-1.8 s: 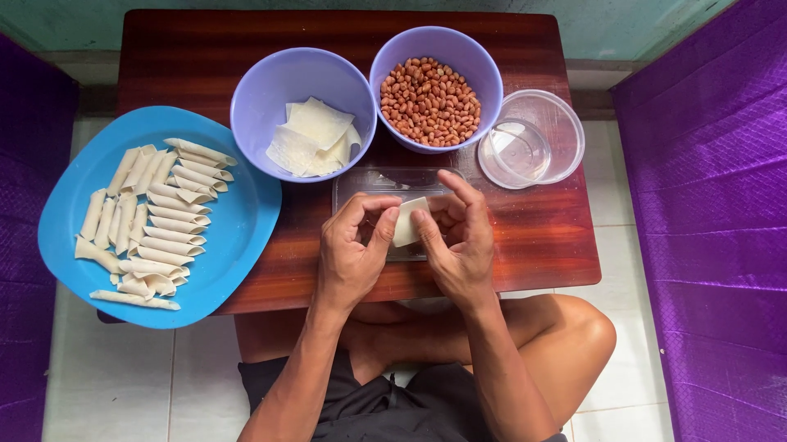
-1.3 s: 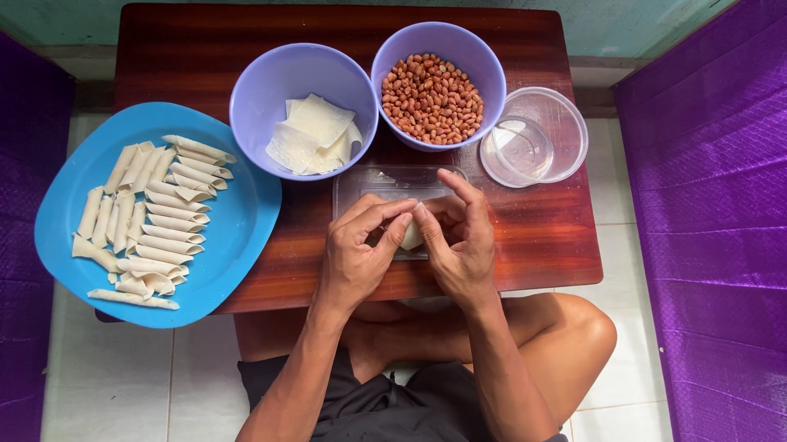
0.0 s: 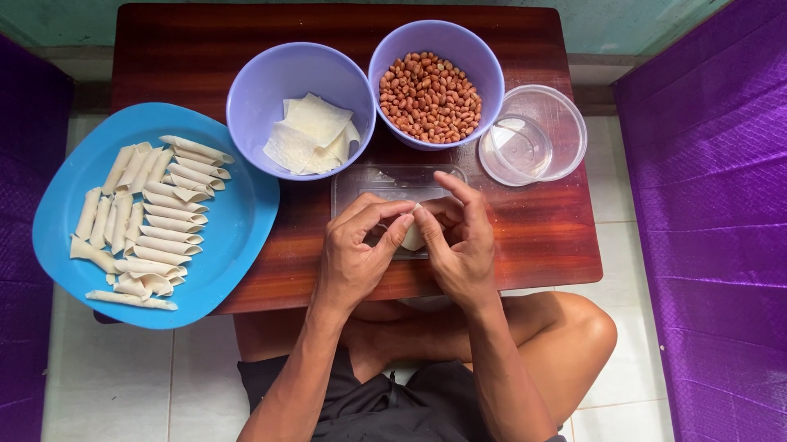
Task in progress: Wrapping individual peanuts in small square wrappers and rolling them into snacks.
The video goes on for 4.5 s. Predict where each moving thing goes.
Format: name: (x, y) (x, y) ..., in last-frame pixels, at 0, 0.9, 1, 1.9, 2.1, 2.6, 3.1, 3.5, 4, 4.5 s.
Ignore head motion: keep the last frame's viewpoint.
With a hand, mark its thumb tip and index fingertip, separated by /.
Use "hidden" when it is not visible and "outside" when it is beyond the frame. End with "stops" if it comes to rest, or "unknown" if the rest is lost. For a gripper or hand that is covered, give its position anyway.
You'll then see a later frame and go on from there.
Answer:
small square white wrapper: (413, 233) (410, 223) (403, 229) (414, 236) (417, 232) (409, 235) (407, 239) (404, 245) (394, 237) (402, 236)
left hand: (413, 216)/(419, 203) (399, 216)/(397, 188) (405, 229)/(392, 183) (410, 230)/(412, 213) (412, 232)/(415, 215) (404, 224)/(411, 214) (403, 221)/(406, 203) (407, 219)/(411, 217) (399, 211)/(404, 208) (405, 213)/(406, 211)
right hand: (421, 214)/(442, 173) (420, 209)/(458, 158) (412, 212)/(449, 155) (419, 220)/(455, 169) (429, 214)/(464, 169) (427, 217)/(465, 172) (415, 223)/(455, 176) (415, 225)/(454, 178) (412, 229)/(440, 181) (420, 220)/(443, 182)

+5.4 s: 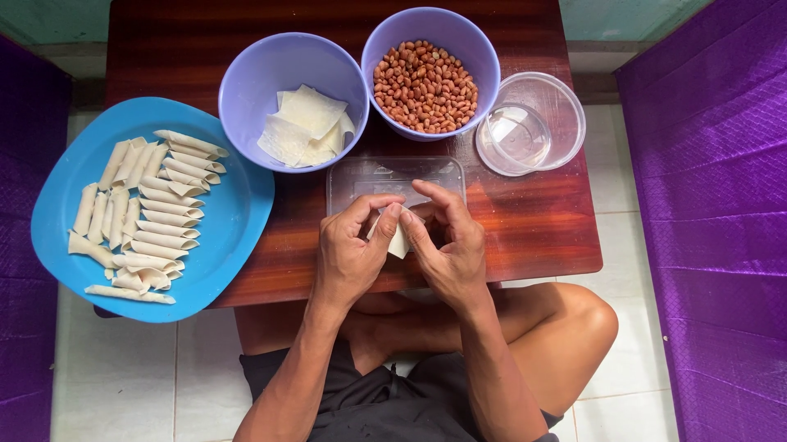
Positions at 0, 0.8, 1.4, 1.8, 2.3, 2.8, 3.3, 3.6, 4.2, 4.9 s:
small square white wrapper: (396, 239) (412, 222) (408, 218) (407, 208) (394, 203) (389, 204) (390, 204) (392, 210) (395, 242) (391, 242)
left hand: (398, 206)/(406, 201) (403, 215)/(410, 206) (389, 216)/(412, 200) (395, 230)/(407, 192) (396, 231)/(397, 196) (391, 230)/(396, 195) (395, 232)/(394, 188) (396, 231)/(389, 200) (392, 225)/(389, 204) (390, 224)/(388, 205)
right hand: (405, 217)/(413, 182) (422, 215)/(435, 180) (424, 212)/(428, 184) (411, 217)/(403, 194) (407, 221)/(395, 193) (397, 218)/(394, 184) (403, 209)/(402, 177) (400, 214)/(406, 177) (407, 221)/(399, 191) (409, 223)/(400, 198)

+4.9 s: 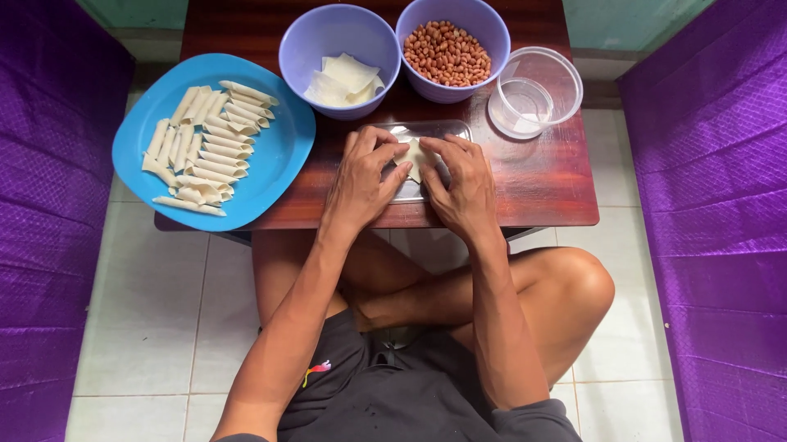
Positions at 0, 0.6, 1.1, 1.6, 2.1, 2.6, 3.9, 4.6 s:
small square white wrapper: (413, 160) (417, 148) (418, 126) (428, 117) (428, 117) (428, 117) (405, 125) (412, 126)
pinch of red-skinned peanuts: hidden hidden hidden hidden hidden (449, 55) (407, 166) hidden
left hand: (410, 166)/(409, 152) (406, 162)/(407, 152) (417, 160)/(412, 136) (436, 40)/(444, 37) (427, 50)/(451, 48) (428, 60)/(440, 45) (405, 180)/(406, 161) (412, 182)/(406, 178)
right hand: (426, 166)/(421, 142) (435, 163)/(423, 142) (436, 145)/(425, 124) (471, 69)/(468, 52) (456, 98)/(457, 87) (455, 67)/(447, 38) (419, 176)/(415, 137) (415, 170)/(411, 151)

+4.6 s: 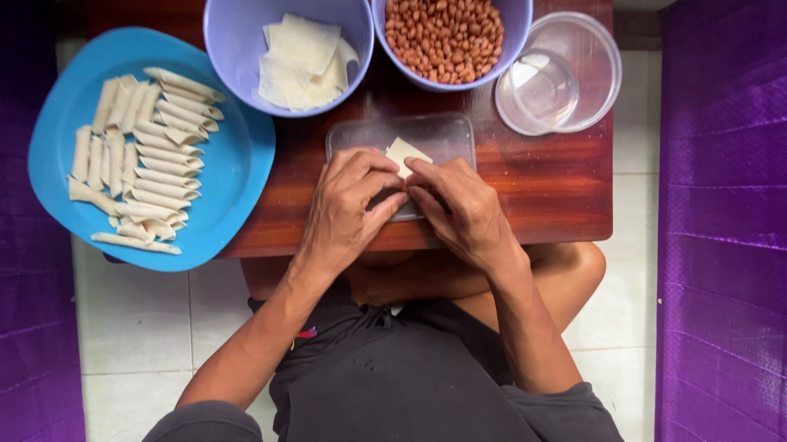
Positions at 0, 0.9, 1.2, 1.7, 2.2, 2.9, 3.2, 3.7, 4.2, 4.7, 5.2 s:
small square white wrapper: (407, 158) (403, 162) (405, 158) (395, 159) (403, 161) (406, 162) (407, 163) (397, 159) (399, 158) (401, 188) (391, 205)
left hand: (408, 193)/(401, 187) (408, 191)/(412, 181) (405, 185)/(407, 178) (406, 185)/(411, 176) (405, 187)/(413, 173) (407, 186)/(413, 176) (409, 185)/(409, 177) (405, 182)/(404, 175) (404, 180)/(407, 172) (405, 185)/(406, 181) (407, 187)/(412, 177)
right hand: (411, 187)/(406, 164) (412, 183)/(406, 163) (413, 181)/(405, 164) (411, 181)/(402, 158) (410, 182)/(402, 159) (413, 180)/(407, 161) (413, 177)/(405, 160) (415, 184)/(409, 144) (414, 175)/(416, 127) (414, 184)/(414, 140) (431, 183)/(423, 141)

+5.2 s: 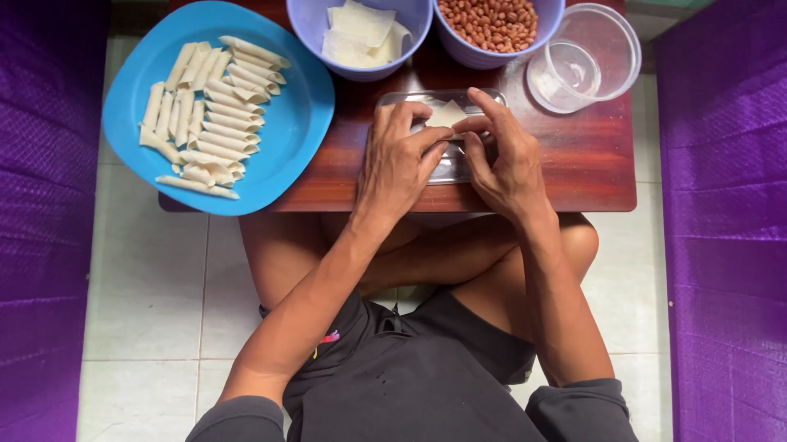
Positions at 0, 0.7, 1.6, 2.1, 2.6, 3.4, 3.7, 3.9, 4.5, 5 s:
small square white wrapper: (448, 119) (447, 114) (447, 105) (453, 115) (453, 112) (452, 109) (453, 106) (453, 105) (449, 99) (442, 94)
left hand: (445, 145)/(450, 136) (445, 142)/(450, 131) (442, 136)/(451, 125) (449, 143)/(454, 133) (448, 143)/(453, 133) (449, 140)/(455, 130) (449, 137)/(454, 129) (448, 135)/(455, 127) (446, 130)/(455, 119) (443, 131)/(446, 117)
right hand: (470, 135)/(469, 87) (468, 132)/(467, 83) (467, 123)/(468, 79) (470, 131)/(467, 89) (472, 132)/(469, 90) (471, 127)/(466, 89) (470, 125)/(466, 87) (469, 124)/(465, 87) (468, 119)/(462, 87) (459, 109)/(452, 87)

